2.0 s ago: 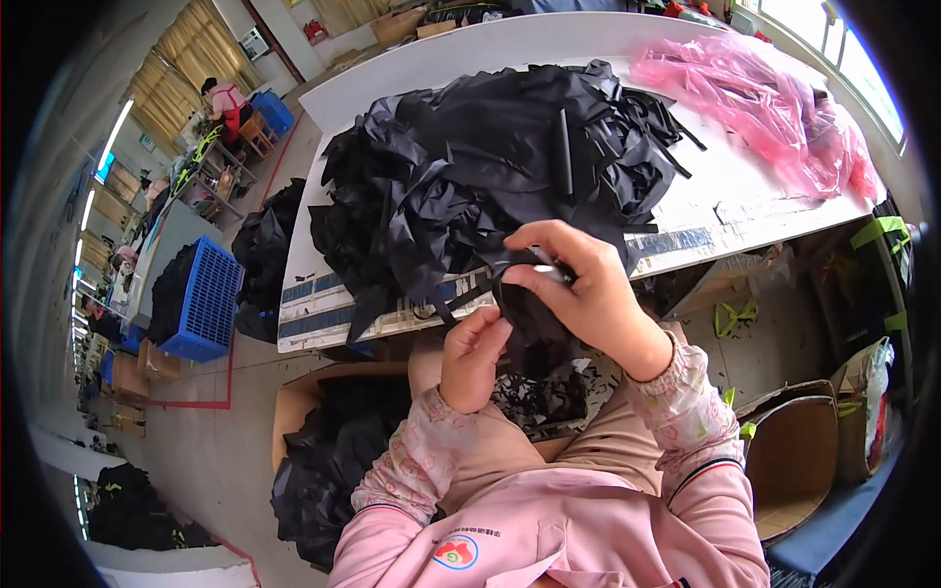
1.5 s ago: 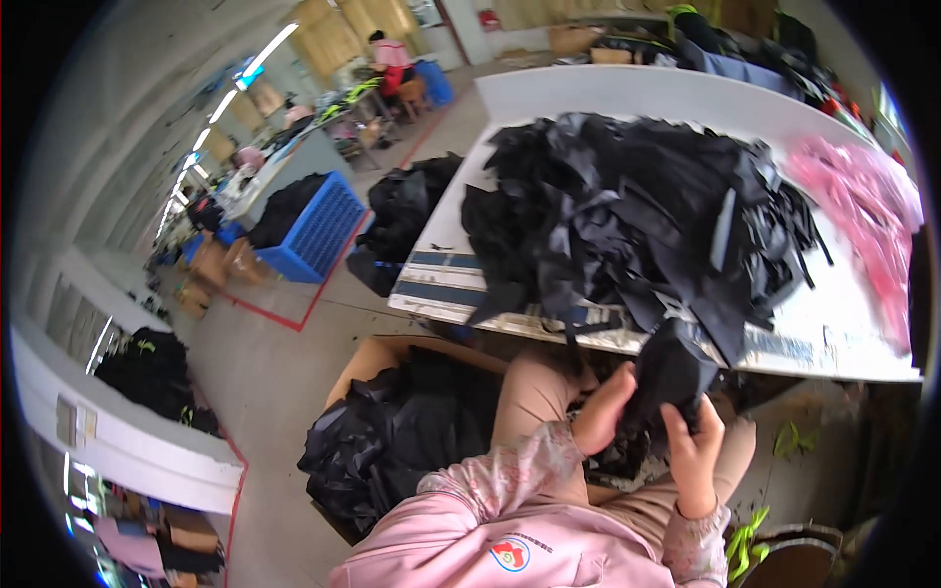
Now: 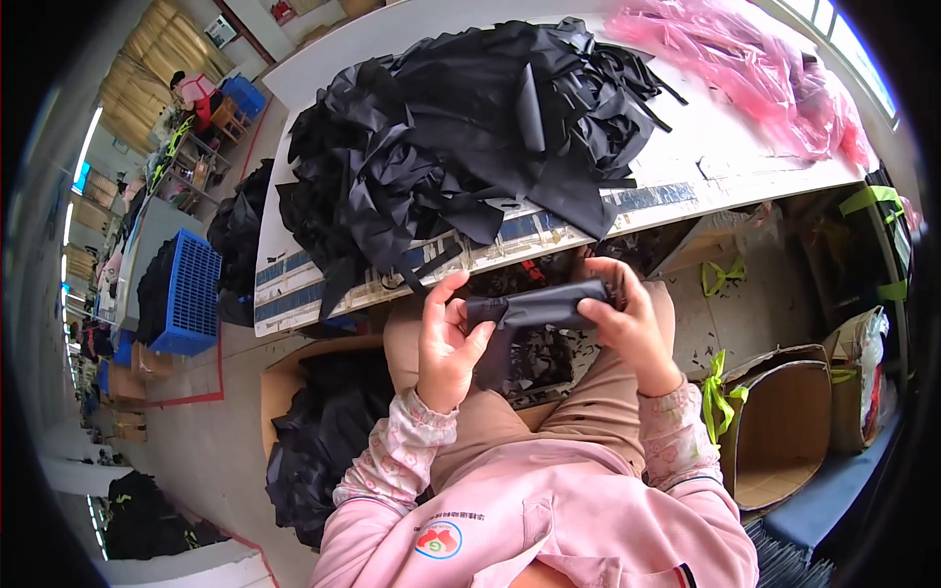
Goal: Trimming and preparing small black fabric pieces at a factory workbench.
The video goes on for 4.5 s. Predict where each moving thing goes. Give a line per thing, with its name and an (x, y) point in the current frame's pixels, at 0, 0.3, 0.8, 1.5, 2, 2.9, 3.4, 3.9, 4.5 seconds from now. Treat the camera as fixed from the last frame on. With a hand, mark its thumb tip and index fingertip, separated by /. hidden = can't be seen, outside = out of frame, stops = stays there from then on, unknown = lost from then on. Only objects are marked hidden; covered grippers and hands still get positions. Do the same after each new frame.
black fabric piece with strap: (532, 312) (538, 316) (545, 323) (551, 370) (554, 370) (521, 313) (528, 316) (534, 322) (538, 328)
small metal thread snips: (615, 291) (603, 316) (568, 327) (575, 332) (575, 324) (537, 350) (539, 346) (545, 348) (549, 349)
left hand: (497, 328)/(471, 277) (509, 333)/(511, 306) (512, 334)/(514, 318) (524, 362)/(527, 341) (526, 371)/(528, 359) (509, 338)/(504, 326) (525, 352)/(519, 339) (528, 354)/(522, 343) (528, 363)/(529, 350)
right hand: (589, 301)/(595, 270) (563, 325)/(578, 284) (543, 329)/(553, 320) (547, 342)/(555, 336) (540, 350)/(543, 339) (525, 372)/(542, 371) (526, 367)/(544, 352) (533, 365)/(552, 361) (538, 366)/(552, 367)

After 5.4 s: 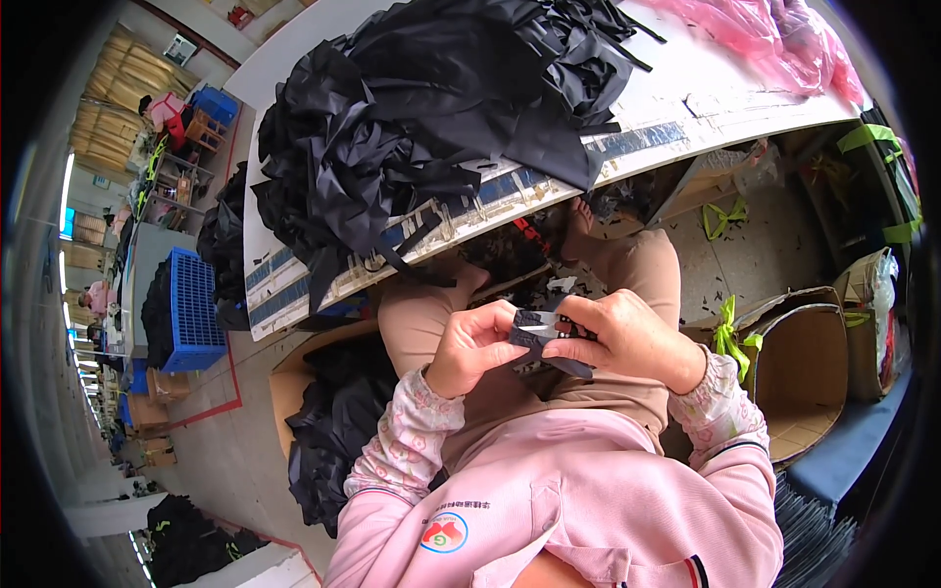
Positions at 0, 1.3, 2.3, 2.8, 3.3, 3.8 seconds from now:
black fabric piece with strap: (541, 347) (537, 383) (541, 406) (537, 343) (531, 314) (534, 312)
small metal thread snips: (557, 326) (565, 355) (552, 377) (562, 338) (558, 325) (557, 329)
left hand: (523, 350)/(529, 335) (507, 381)/(514, 373) (515, 401)/(521, 396) (521, 345)/(530, 336) (527, 333)/(532, 321) (531, 335)/(534, 325)
right hand: (553, 354)/(583, 331) (569, 384)/(586, 355) (559, 401)/(581, 375) (560, 368)/(583, 343) (553, 354)/(581, 331) (551, 351)/(585, 335)

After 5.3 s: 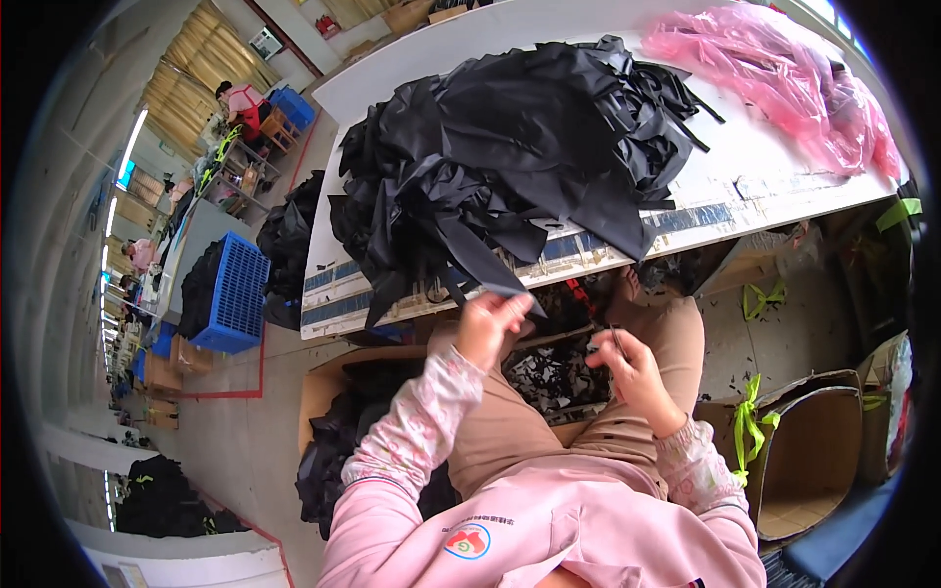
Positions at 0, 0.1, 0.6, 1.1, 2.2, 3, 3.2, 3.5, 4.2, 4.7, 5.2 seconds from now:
black fabric piece with strap: (478, 262) (509, 294) (610, 381) (682, 483) (566, 348) (589, 374) (573, 332) (573, 326) (570, 394) stops
small metal thread snips: (616, 343) (609, 323) (689, 387) (790, 524) (624, 317) (651, 326) (673, 323) (639, 358) (638, 355) (618, 344) (628, 337)
left hand: (527, 301)/(529, 303) (567, 344)/(570, 343) (542, 370)/(548, 374) (663, 427)/(655, 459) (543, 343)/(558, 323) (566, 356)/(577, 349) (547, 333)/(538, 313) (563, 345)/(532, 307) (580, 374)/(586, 368) (566, 374)/(571, 361) (573, 391)/(578, 374)
right hand: (604, 348)/(599, 349) (597, 329)/(586, 326) (664, 424)/(655, 400) (763, 538)/(743, 564) (595, 337)/(591, 313) (627, 333)/(637, 322) (635, 334)/(650, 319) (606, 353)/(614, 323) (608, 368)/(615, 365) (589, 358)/(601, 362) (591, 361)/(597, 351)

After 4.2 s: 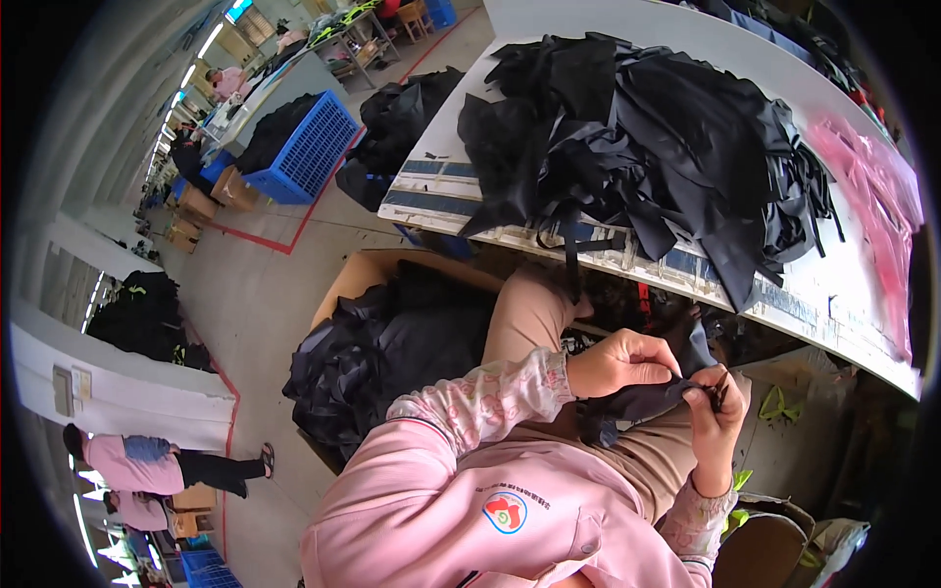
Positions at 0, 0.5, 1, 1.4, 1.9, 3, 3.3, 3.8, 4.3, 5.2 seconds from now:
black fabric piece with strap: (647, 397) (645, 391) (653, 394) (666, 365) (662, 342) (658, 346) (663, 355) (653, 386) (647, 394) (616, 427)
small metal thread snips: (719, 392) (708, 374) (718, 373) (719, 372) (668, 382) (668, 383) (676, 387) (677, 398) (675, 403) (646, 430)
left hand: (668, 384)/(673, 380) (652, 376)/(661, 367) (652, 395)/(664, 382) (656, 389)/(660, 379) (650, 361)/(654, 351) (645, 380)/(650, 373) (647, 382)/(653, 373) (647, 392)/(658, 387) (642, 402)/(651, 398) (616, 425)/(621, 428)
right hand: (689, 391)/(697, 391) (679, 373)/(687, 382) (680, 376)/(688, 370) (699, 364)/(714, 354) (653, 397)/(650, 402) (653, 393)/(662, 402) (663, 397)/(662, 412) (664, 416)/(689, 417) (664, 422)/(683, 422) (642, 453)/(665, 438)

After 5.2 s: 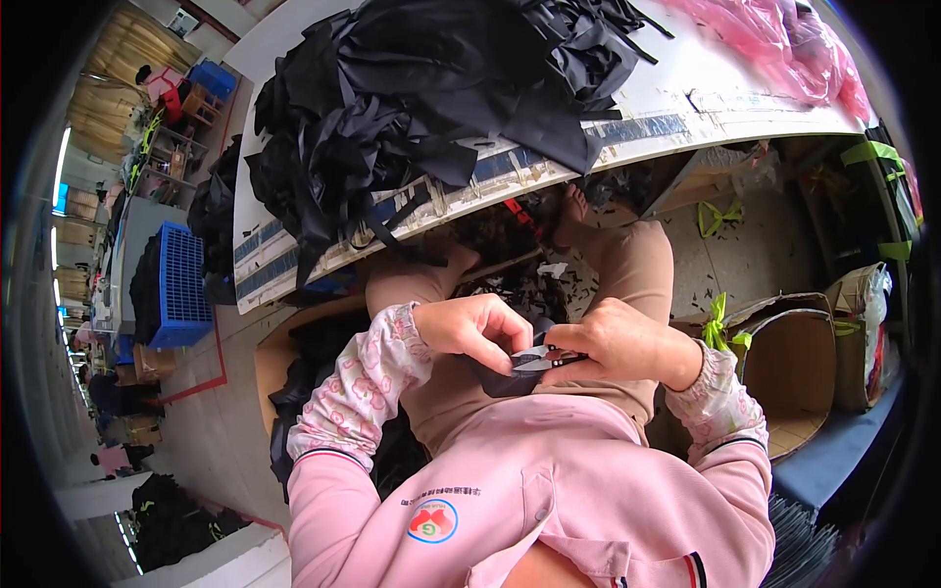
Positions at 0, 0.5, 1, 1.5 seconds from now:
black fabric piece with strap: (512, 375) (511, 385) (522, 319) (520, 315)
small metal thread snips: (545, 359) (545, 367) (560, 320) (554, 321)
left hand: (509, 374)/(519, 372) (513, 384)/(520, 383) (525, 319)/(531, 312) (523, 320)/(528, 314)
right hand: (554, 385)/(575, 353) (555, 391)/(573, 362) (551, 347)/(580, 327) (544, 348)/(576, 328)

